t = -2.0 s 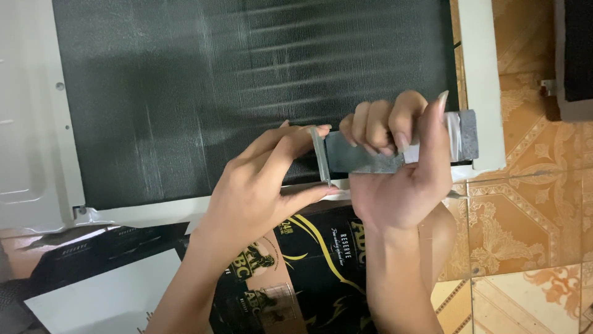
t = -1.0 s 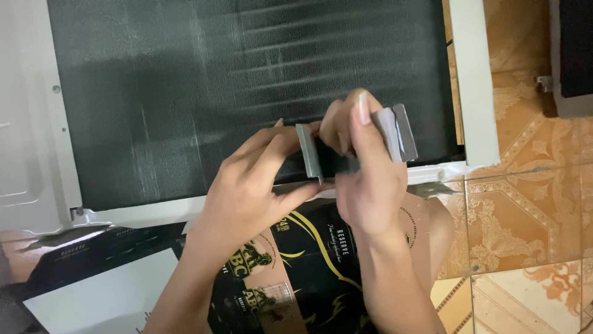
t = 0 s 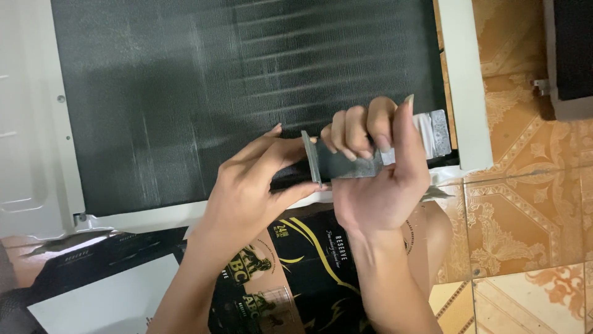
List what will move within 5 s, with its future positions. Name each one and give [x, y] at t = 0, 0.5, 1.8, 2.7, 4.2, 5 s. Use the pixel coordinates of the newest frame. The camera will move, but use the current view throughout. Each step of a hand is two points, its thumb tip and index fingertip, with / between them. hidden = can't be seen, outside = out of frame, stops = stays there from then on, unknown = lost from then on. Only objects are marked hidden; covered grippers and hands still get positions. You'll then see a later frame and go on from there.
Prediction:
flat metal strip with white tape: [380, 153] [381, 154] [373, 158] [380, 157] [426, 149] [441, 146]
gray metal plate with bent lip: [311, 159] [311, 158] [314, 159] [314, 160] [313, 159] [286, 150]
left hand: [323, 190]/[303, 154] [321, 187]/[301, 156] [320, 188]/[304, 149] [323, 187]/[304, 151] [321, 191]/[307, 145] [315, 184]/[298, 134]
right hand: [407, 102]/[385, 148] [410, 104]/[390, 151] [388, 113]/[373, 149] [408, 107]/[388, 153] [473, 101]/[452, 150] [494, 94]/[465, 145]

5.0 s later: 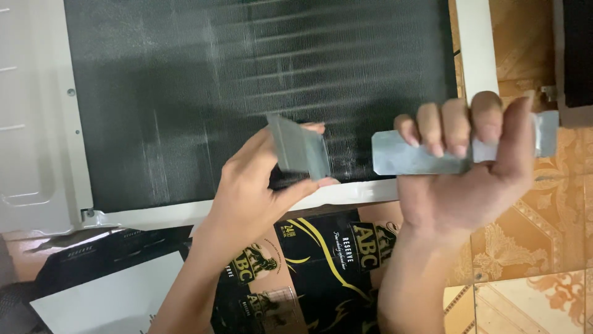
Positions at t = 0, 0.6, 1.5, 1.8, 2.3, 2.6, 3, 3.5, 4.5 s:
flat metal strip with white tape: [465, 150] [443, 150] [410, 147] [409, 145] [401, 147] [402, 148] [400, 149] [367, 165] [370, 163]
gray metal plate with bent lip: [301, 149] [313, 156] [327, 164] [326, 165] [324, 163] [324, 163] [324, 163] [326, 163] [324, 168]
left hand: [329, 184]/[315, 134] [334, 187]/[319, 138] [333, 195]/[323, 146] [336, 198]/[322, 147] [333, 196]/[319, 149] [332, 194]/[322, 145] [332, 193]/[324, 144] [334, 196]/[319, 150] [326, 199]/[319, 156]
right hand: [522, 99]/[491, 150] [511, 102]/[467, 148] [461, 108]/[417, 138] [459, 107]/[412, 138] [451, 109]/[398, 136] [454, 113]/[399, 140] [450, 115]/[395, 139] [380, 132]/[349, 154] [381, 117]/[355, 152]

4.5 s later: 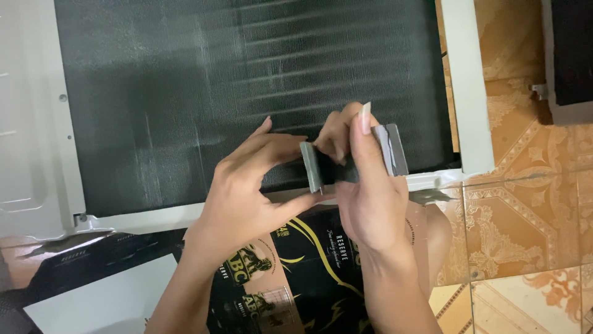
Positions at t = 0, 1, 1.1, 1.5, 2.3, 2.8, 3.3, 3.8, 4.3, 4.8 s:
flat metal strip with white tape: [354, 161] [378, 157] [380, 157] [418, 150] [391, 148] [387, 151] [385, 155] [400, 154] [400, 150] [396, 152]
gray metal plate with bent lip: [312, 168] [340, 160] [339, 161] [325, 158] [313, 164] [324, 161] [329, 162] [321, 163] [309, 164] [311, 161]
left hand: [315, 199]/[306, 156] [328, 190]/[315, 138] [329, 190]/[314, 140] [326, 189]/[314, 129] [324, 194]/[309, 147] [327, 188]/[309, 148] [326, 187]/[311, 146] [325, 190]/[312, 146] [321, 190]/[313, 143] [319, 185]/[310, 144]
right hand: [363, 116]/[339, 151] [401, 105]/[380, 150] [404, 103]/[381, 148] [463, 97]/[426, 142] [432, 96]/[397, 136] [424, 99]/[391, 140] [425, 106]/[397, 153] [453, 105]/[417, 158] [433, 92]/[412, 144] [430, 96]/[405, 143]

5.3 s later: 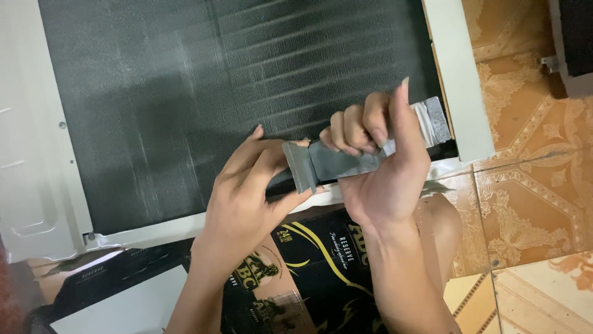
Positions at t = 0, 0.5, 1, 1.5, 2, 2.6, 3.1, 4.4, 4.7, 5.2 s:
flat metal strip with white tape: [376, 150] [381, 148] [377, 143] [386, 145] [390, 149] [382, 150] [382, 149] [381, 145] stops
gray metal plate with bent lip: [300, 167] [300, 167] [299, 168] [302, 164] [293, 167] [298, 166] [300, 166] [291, 159] [293, 161] [297, 160]
right hand: [407, 88]/[387, 142] [459, 97]/[384, 149] [454, 98]/[393, 93] [445, 91]/[431, 131] [454, 93]/[439, 132] [445, 94]/[432, 135] [446, 96]/[432, 135] [452, 90]/[439, 129] [453, 89]/[438, 128] [448, 87]/[434, 127]

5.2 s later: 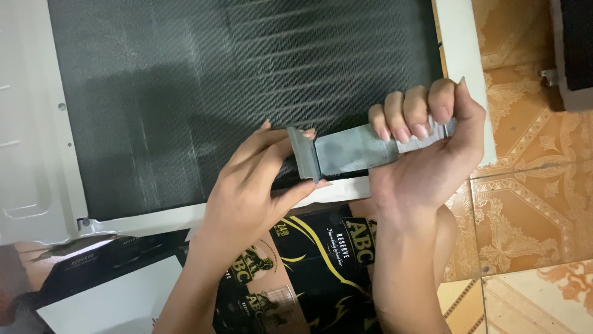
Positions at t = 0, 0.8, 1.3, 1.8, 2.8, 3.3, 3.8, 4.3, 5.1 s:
flat metal strip with white tape: [388, 143] [388, 144] [387, 144] [386, 139] [386, 142] [376, 142] [370, 143] [383, 143] [393, 142]
right hand: [462, 89]/[445, 128] [461, 87]/[444, 126] [458, 88]/[440, 129] [432, 90]/[385, 117] [426, 89]/[393, 125] [403, 92]/[371, 123] [392, 95]/[362, 128] [428, 91]/[389, 135] [448, 97]/[414, 142]

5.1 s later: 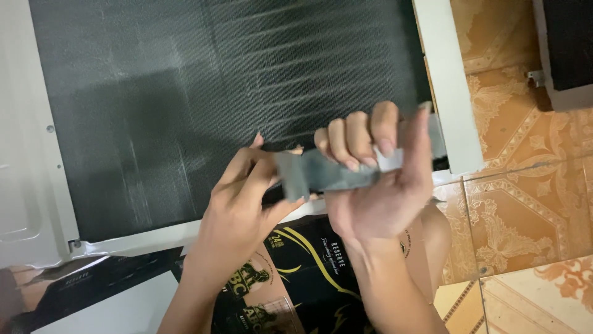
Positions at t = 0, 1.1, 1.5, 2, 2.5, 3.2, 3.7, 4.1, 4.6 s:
flat metal strip with white tape: [372, 160] [366, 163] [338, 178] [347, 173] [358, 170] [377, 169] [401, 161] [405, 158] [371, 168]
right hand: [423, 115]/[393, 159] [407, 116]/[369, 155] [349, 149]/[325, 168] [380, 123]/[342, 167] [411, 116]/[376, 166] [437, 117]/[399, 171] [478, 115]/[421, 159] [481, 112]/[426, 157] [433, 113]/[387, 166]

